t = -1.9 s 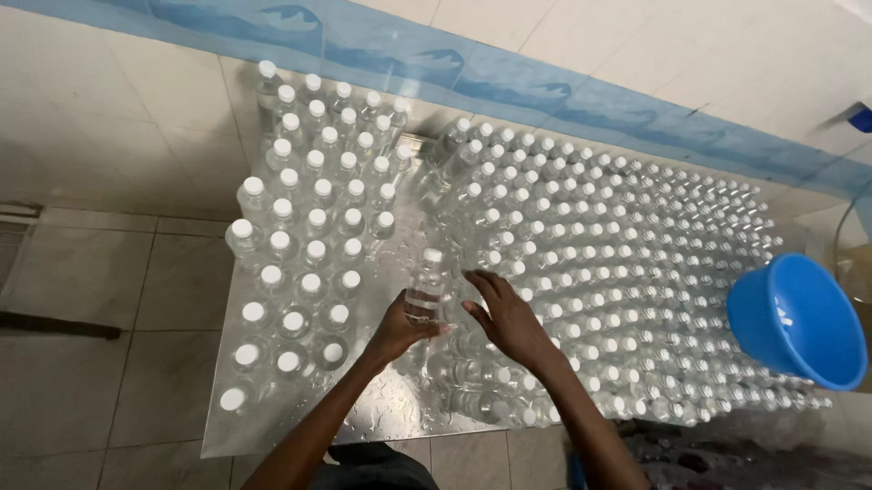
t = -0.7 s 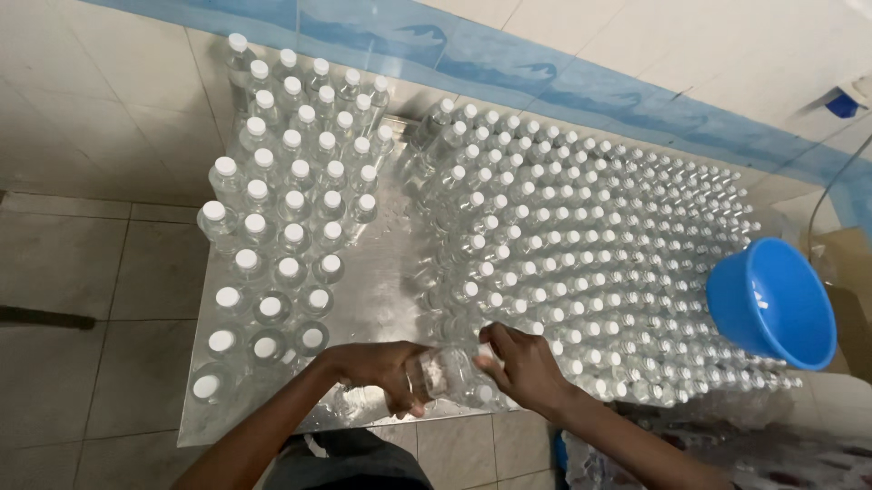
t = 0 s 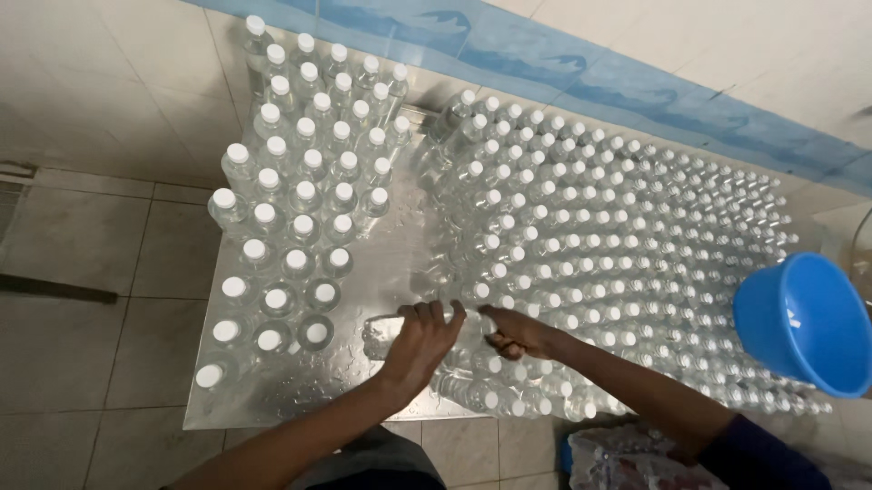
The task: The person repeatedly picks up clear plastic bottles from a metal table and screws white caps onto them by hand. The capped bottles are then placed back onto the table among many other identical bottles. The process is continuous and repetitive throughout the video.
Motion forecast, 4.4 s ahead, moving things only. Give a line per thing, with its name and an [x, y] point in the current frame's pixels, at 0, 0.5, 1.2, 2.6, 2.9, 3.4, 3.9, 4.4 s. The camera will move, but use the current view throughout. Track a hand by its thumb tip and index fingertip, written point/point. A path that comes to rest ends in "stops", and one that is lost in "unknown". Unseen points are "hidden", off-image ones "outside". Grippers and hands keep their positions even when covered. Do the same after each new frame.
clear plastic bottle with white cap: [425, 333] [451, 232] hidden hidden hidden hidden hidden hidden
clear plastic bottle with white cap: [372, 212] [372, 212] [376, 224] [425, 266] [440, 313] [435, 359] [444, 379] [426, 379]
left hand: [422, 326]/[447, 307] [412, 312]/[402, 255] [387, 351]/[372, 306] [450, 299]/[431, 274] [443, 364]/[432, 298] [428, 394]/[438, 338] [428, 409]/[446, 359] [431, 412]/[461, 373]
right hand: [479, 310]/[490, 337] [460, 215]/[465, 204] [368, 232]/[391, 193] [476, 296]/[487, 259] [482, 303]/[468, 270] [493, 318]/[506, 375] [485, 343]/[503, 386] [494, 336]/[512, 369]

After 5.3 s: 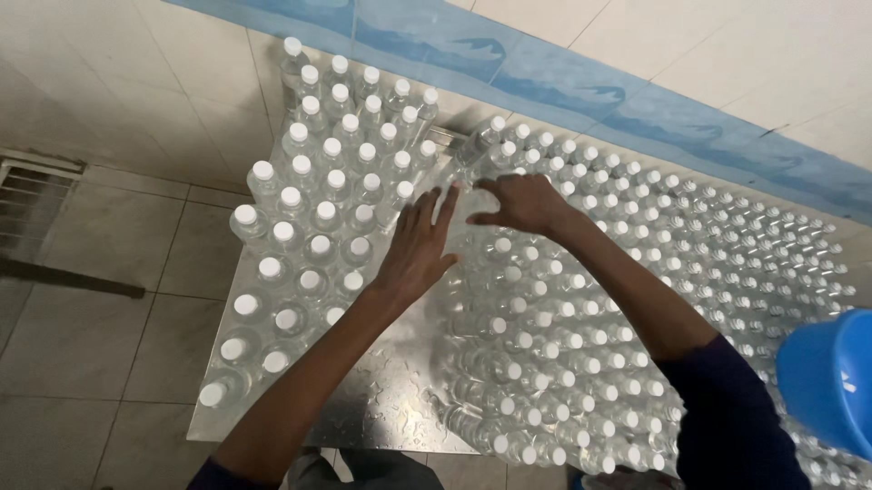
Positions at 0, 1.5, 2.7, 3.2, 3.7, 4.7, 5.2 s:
clear plastic bottle with white cap: [420, 163] [434, 299] [438, 331] [437, 401] [443, 464] [430, 342] [453, 231]
left hand: [453, 255]/[455, 184] [452, 374]/[401, 277] [452, 375]/[432, 318] [420, 417]/[445, 361] outside/[460, 448] [434, 339]/[460, 315] [416, 333]/[406, 286]
right hand: [470, 218]/[478, 189] [434, 308]/[465, 213] [490, 331]/[491, 292] [487, 370]/[523, 415] [506, 454]/[514, 438] [478, 310]/[480, 297] [459, 236]/[452, 223]

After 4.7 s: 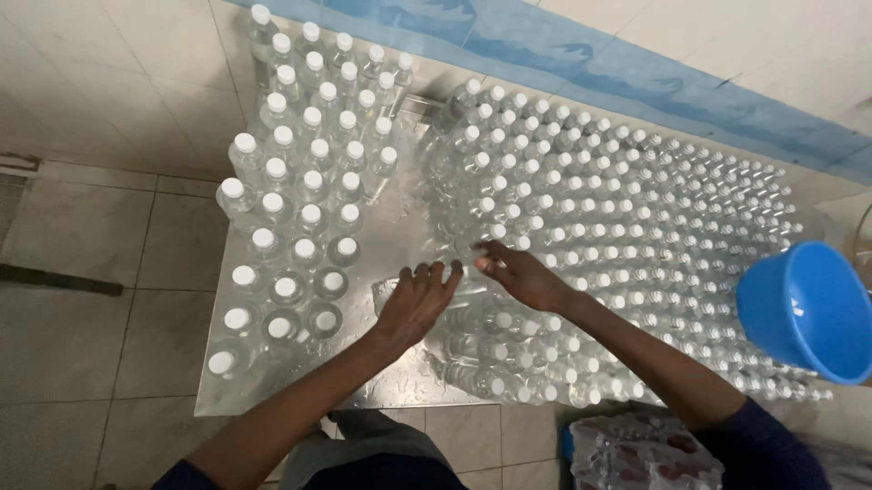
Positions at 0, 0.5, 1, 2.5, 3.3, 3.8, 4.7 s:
clear plastic bottle with white cap: [429, 291] [438, 192] hidden hidden hidden hidden hidden
clear plastic bottle with white cap: [379, 176] [379, 176] [379, 176] [413, 256] [449, 327] [427, 411] [442, 308]
left hand: [431, 292]/[454, 267] [413, 287]/[399, 244] [401, 353]/[399, 320] [437, 261]/[424, 260] [449, 356]/[449, 300] [418, 449]/[454, 412] [432, 300]/[461, 291]
right hand: [472, 256]/[472, 248] [444, 198]/[436, 185] [398, 179]/[404, 137] [503, 290]/[509, 269] [494, 308]/[524, 339] [491, 421]/[511, 386] [508, 302]/[501, 303]

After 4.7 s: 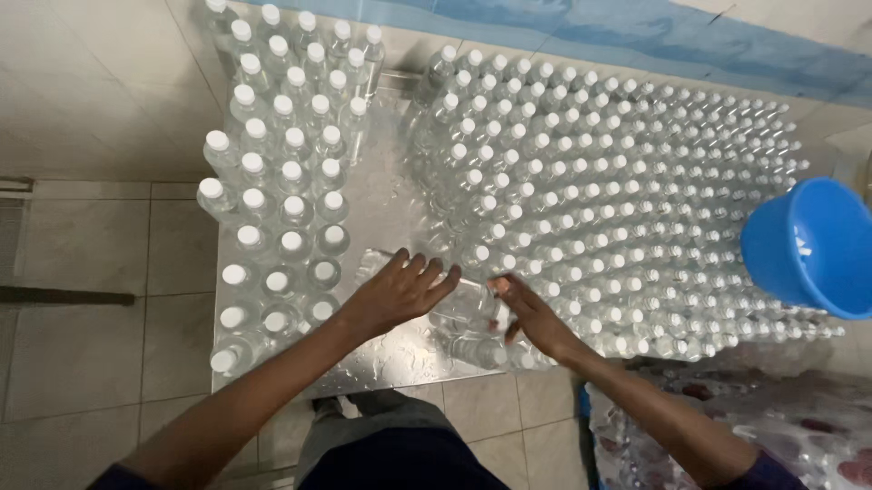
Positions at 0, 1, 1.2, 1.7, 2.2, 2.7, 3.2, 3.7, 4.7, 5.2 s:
clear plastic bottle with white cap: [331, 244] [331, 244] [331, 244] [394, 279] [401, 265] [401, 248] [427, 300] [434, 323] [436, 391] [420, 310]
left hand: [425, 282]/[451, 271] [379, 360]/[375, 331] [365, 360]/[366, 334] [421, 319]/[360, 259] [426, 265]/[410, 261] [426, 259]/[412, 250] [441, 342]/[425, 282] [417, 333]/[429, 294] [425, 435]/[432, 417] [433, 304]/[444, 298]
right hand: [498, 277]/[495, 278] [397, 235]/[390, 213] [344, 266]/[323, 225] [397, 289]/[410, 213] [490, 270]/[509, 232] [494, 285]/[502, 254] [479, 299]/[460, 265] [485, 291]/[524, 342] [493, 376]/[506, 360] [471, 326]/[499, 334]

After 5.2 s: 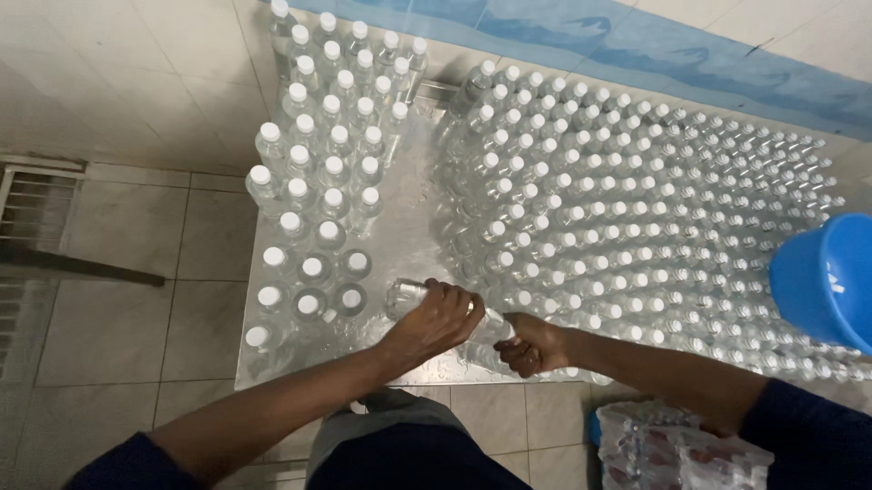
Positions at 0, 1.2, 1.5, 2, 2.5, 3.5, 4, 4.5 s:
clear plastic bottle with white cap: [350, 301] [350, 301] [343, 312] [391, 314] [398, 301] [494, 353] [414, 331] [402, 318]
left hand: [456, 303]/[467, 298] [302, 374]/[297, 354] [311, 362]/[307, 341] [409, 348]/[383, 289] [420, 299]/[408, 294] [495, 385]/[471, 322] [431, 316]/[425, 313] [421, 309]/[399, 303]
right hand: [490, 330]/[517, 340] [446, 230]/[442, 198] [328, 339]/[360, 284] [372, 333]/[401, 313] [479, 352]/[474, 343] [523, 332]/[511, 301] [518, 334]/[510, 291] [512, 355]/[507, 332]

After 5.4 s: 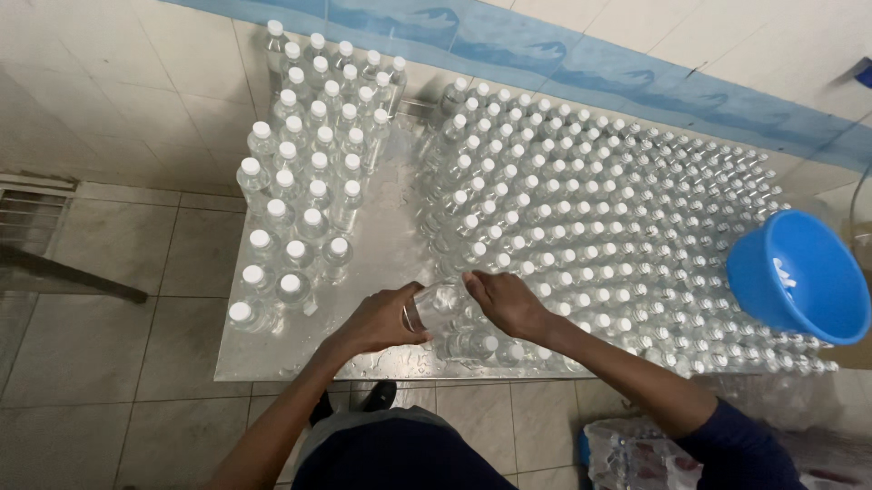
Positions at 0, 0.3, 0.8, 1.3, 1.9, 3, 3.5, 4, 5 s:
clear plastic bottle with white cap: [431, 309] [428, 313] [424, 375] [434, 323] [440, 319] [428, 316] [441, 294] hidden hidden
clear plastic bottle with white cap: [337, 259] [337, 259] [337, 259] [337, 259] [337, 259] [337, 259] [337, 259] [337, 259] [378, 285]
left hand: [435, 345]/[428, 300] [423, 330]/[430, 293] [406, 412]/[428, 392] [431, 343]/[441, 303] [444, 353]/[446, 308] [424, 332]/[432, 302] [424, 315]/[413, 272] [350, 341]/[330, 321] [397, 292]/[383, 286]
right hand: [462, 279]/[475, 302] [475, 285]/[493, 315] [477, 404]/[489, 363] [487, 301]/[497, 315] [482, 324]/[493, 296] [470, 295]/[490, 318] [445, 277]/[451, 266] [362, 280]/[370, 234] [447, 303]/[449, 295]

